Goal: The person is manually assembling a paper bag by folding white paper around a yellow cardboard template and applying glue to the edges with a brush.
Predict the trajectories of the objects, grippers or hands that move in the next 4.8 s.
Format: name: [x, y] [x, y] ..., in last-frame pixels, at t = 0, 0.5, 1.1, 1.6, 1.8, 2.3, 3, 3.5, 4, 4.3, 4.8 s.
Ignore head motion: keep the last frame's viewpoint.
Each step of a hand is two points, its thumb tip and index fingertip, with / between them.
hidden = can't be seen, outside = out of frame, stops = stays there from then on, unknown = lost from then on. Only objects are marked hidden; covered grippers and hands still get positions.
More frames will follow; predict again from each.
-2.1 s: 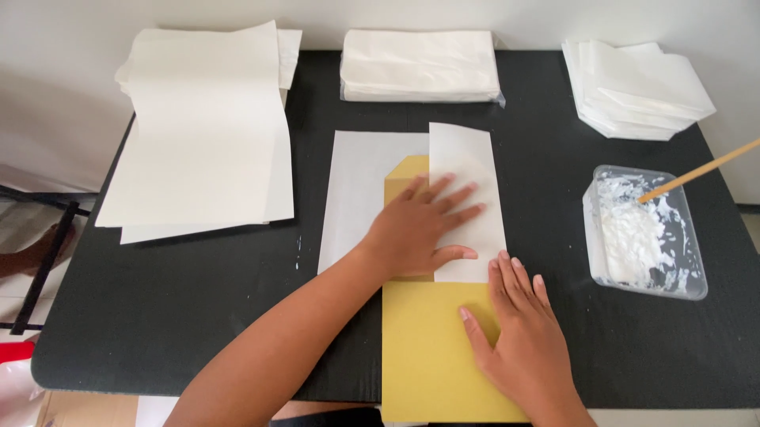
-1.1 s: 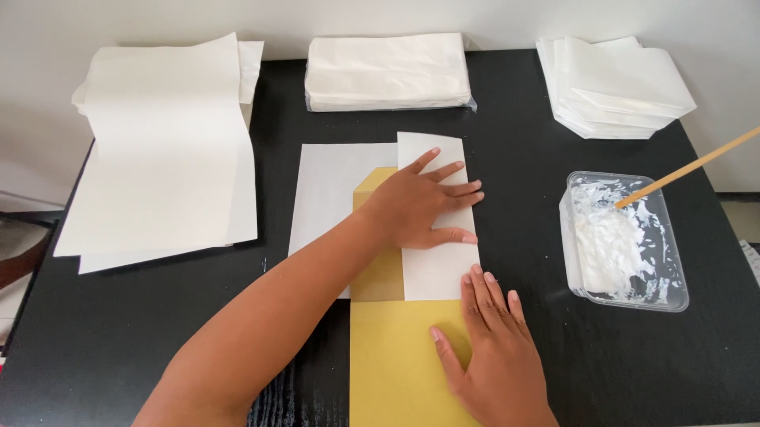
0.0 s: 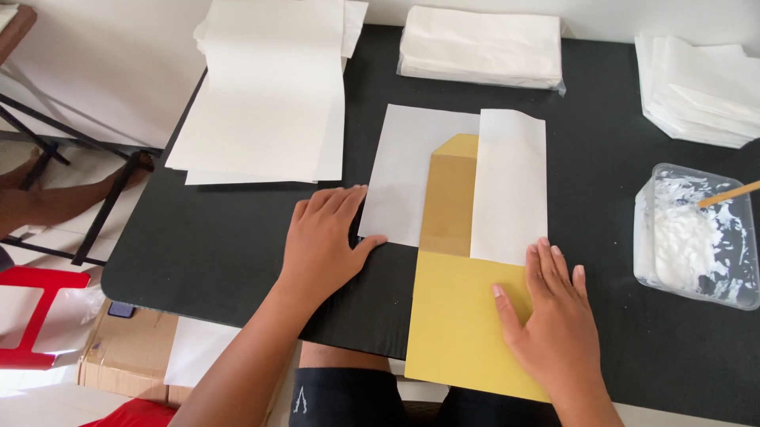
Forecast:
white paper sheet: [461, 181] [461, 183] [463, 181] [481, 182] [487, 180] stops
left hand: [381, 236]/[363, 189] [399, 213]/[378, 169] [397, 212]/[356, 160] [421, 237]/[419, 206] [426, 238]/[446, 201] [454, 239]/[465, 205] [480, 265]/[486, 229] [430, 244]/[439, 193] [422, 238]/[431, 211] [439, 242]/[446, 225] [453, 256]/[456, 246]
right hand: [498, 292]/[530, 247] [498, 290]/[531, 246] [498, 290]/[530, 246] [497, 290]/[510, 249] [497, 289]/[512, 249] [495, 289]/[509, 249] [496, 289]/[508, 249] [495, 290]/[508, 248] [494, 289]/[500, 248] stops

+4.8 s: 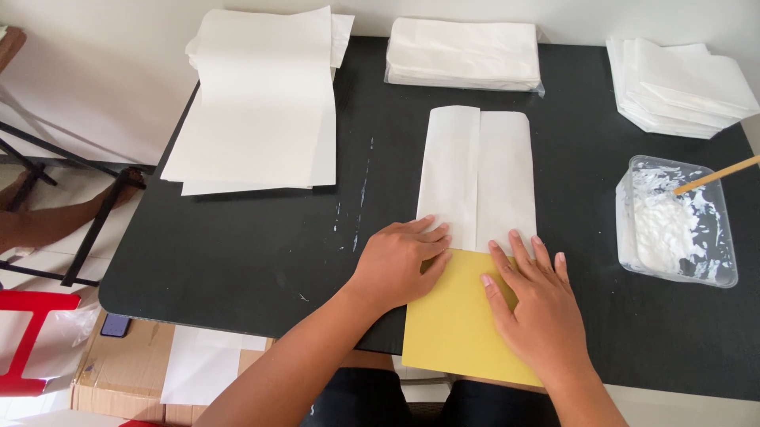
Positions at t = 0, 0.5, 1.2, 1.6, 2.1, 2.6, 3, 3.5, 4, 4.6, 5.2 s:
left hand: [445, 254]/[448, 245] [448, 262]/[451, 248] [437, 267]/[435, 240] [433, 266]/[435, 247] [436, 265]/[439, 248] [434, 264]/[439, 248] [435, 238]/[439, 220] [468, 195]/[476, 156] [480, 190]/[491, 144] [486, 127]/[487, 90] [480, 221]/[490, 191]
right hand: [486, 283]/[490, 244] [486, 280]/[471, 244] [468, 287]/[468, 239] [470, 271]/[479, 228] [472, 272]/[485, 223] [469, 273]/[461, 242] stops

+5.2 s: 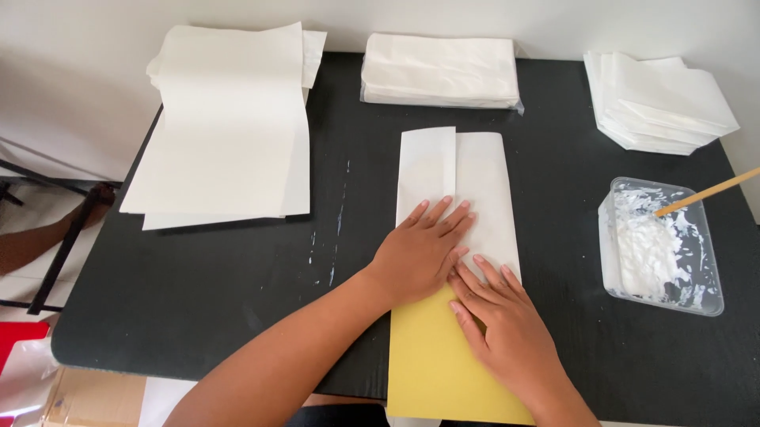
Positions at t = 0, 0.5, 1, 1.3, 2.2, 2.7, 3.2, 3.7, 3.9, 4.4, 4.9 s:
white paper sheet: [457, 202] [457, 198] [463, 209] [464, 210] [463, 209] [460, 203] [462, 207] [459, 206] [456, 206] [485, 231] [489, 231]
yellow cardboard template: [451, 311] [451, 311] [451, 311] [451, 311] [451, 311] [451, 311] [451, 311] [451, 311] [451, 311] [490, 347] [496, 348]
left hand: [462, 249]/[472, 216] [464, 260]/[478, 221] [467, 259]/[474, 232] [467, 258]/[473, 234] [467, 258]/[472, 232] [462, 263]/[475, 227] [437, 219]/[449, 184] [446, 179]/[430, 145] [448, 164]/[438, 126] [444, 290]/[441, 237] [462, 235]/[460, 187]
right hand: [455, 308]/[446, 272] [442, 255]/[435, 218] [403, 163]/[402, 147] [398, 143]/[402, 127] [375, 142]/[378, 120] [440, 232]/[431, 201] [440, 309]/[440, 259] [440, 310]/[437, 263] [440, 309]/[437, 263] [471, 344]/[465, 291] [478, 347]/[473, 296]

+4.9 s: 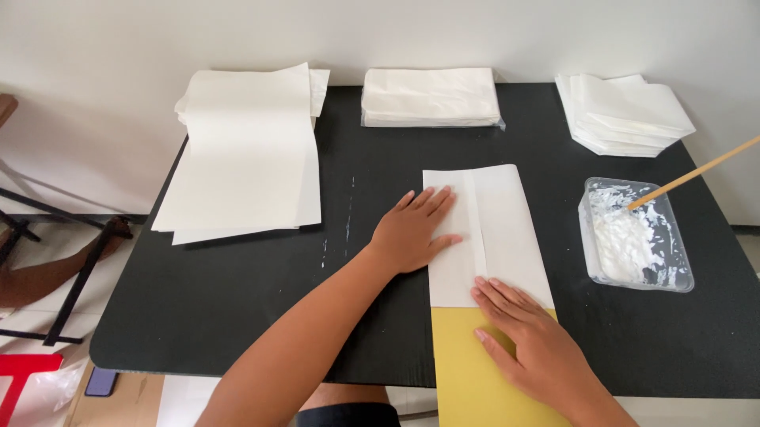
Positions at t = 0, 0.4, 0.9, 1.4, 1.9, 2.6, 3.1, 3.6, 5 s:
white paper sheet: [482, 235] [495, 238] [497, 231] stops
yellow cardboard template: [494, 334] [503, 337] [514, 328] [513, 329] [515, 328] [521, 331] stops
wooden glue brush: [696, 173] [696, 173] [696, 173] [696, 173] [696, 173] [696, 173] outside outside outside
left hand: [457, 236]/[452, 195] [468, 211]/[463, 167] [456, 268]/[474, 229] [483, 204]/[476, 162] [492, 388]/[491, 331] [483, 378]/[485, 333] [435, 334]/[453, 332] [509, 325]/[497, 283] [514, 325]/[514, 318]
right hand: [478, 334]/[470, 289] [489, 338]/[479, 291] [500, 331]/[489, 285] [498, 328]/[488, 284] [499, 332]/[496, 279] outside outside/[738, 171] outside/[742, 162] [725, 179]/[717, 170]

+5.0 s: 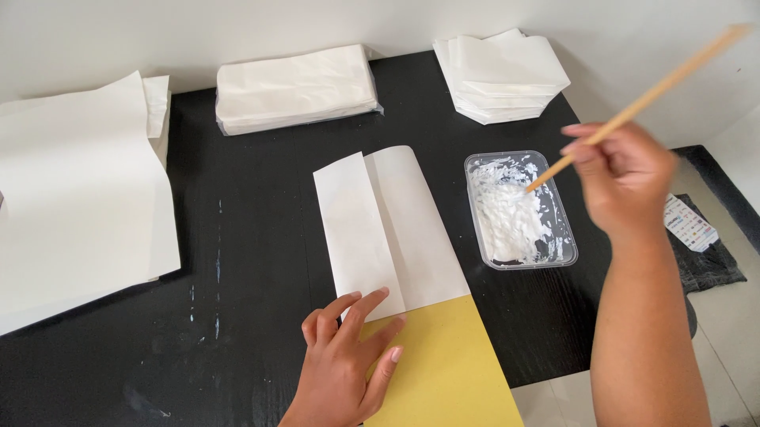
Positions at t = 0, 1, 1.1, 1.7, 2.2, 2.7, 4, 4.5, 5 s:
white paper sheet: [387, 229] [391, 230] [390, 229] [389, 232] [379, 237] [363, 243] [368, 238] [362, 238] [361, 236]
wooden glue brush: [629, 114] [641, 102] [636, 103] [624, 111] [622, 121] [617, 131] hidden [394, 168] [340, 193]
left hand: [395, 347]/[404, 331] [389, 345]/[394, 315] [361, 338]/[390, 317] [378, 317]/[384, 299] [302, 333]/[319, 323] [295, 348]/[303, 342] [296, 345]/[287, 337] [283, 314]/[284, 304] [273, 329]/[282, 260]
right hand: [581, 143]/[576, 131] [588, 134]/[590, 118] [587, 135]/[589, 118] [586, 131]/[589, 118] [587, 137]/[590, 125] [596, 136]/[600, 121] unknown

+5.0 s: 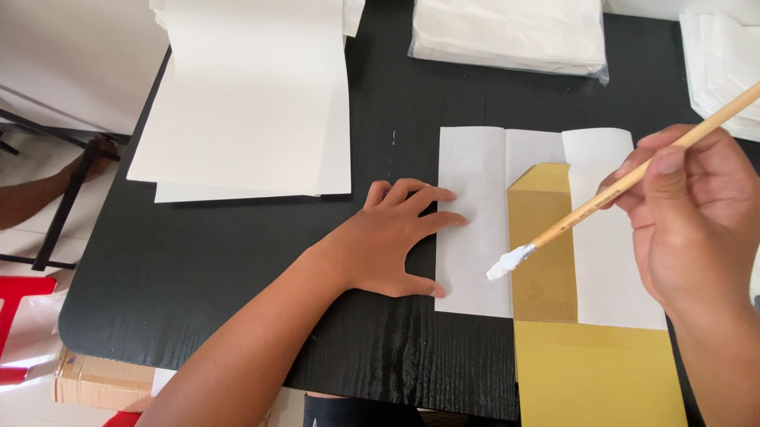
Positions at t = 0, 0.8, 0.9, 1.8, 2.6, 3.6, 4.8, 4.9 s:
white paper sheet: [544, 223] [531, 219] stops
wooden glue brush: [629, 180] [578, 197] [576, 206] [565, 269] [564, 299] [563, 270] [575, 299] [577, 306]
left hand: [441, 295]/[462, 223] [419, 331]/[457, 223] [420, 321]/[452, 222] [415, 224]/[445, 223] [412, 223]/[446, 224] [411, 220]/[444, 214] stops
right hand: [661, 149]/[647, 149] [564, 196]/[561, 193] [562, 206]/[560, 202] [554, 274]/[559, 259] [537, 305]/[543, 288] [527, 265]/[542, 256] [529, 294]/[538, 282] [523, 303]/[533, 291]

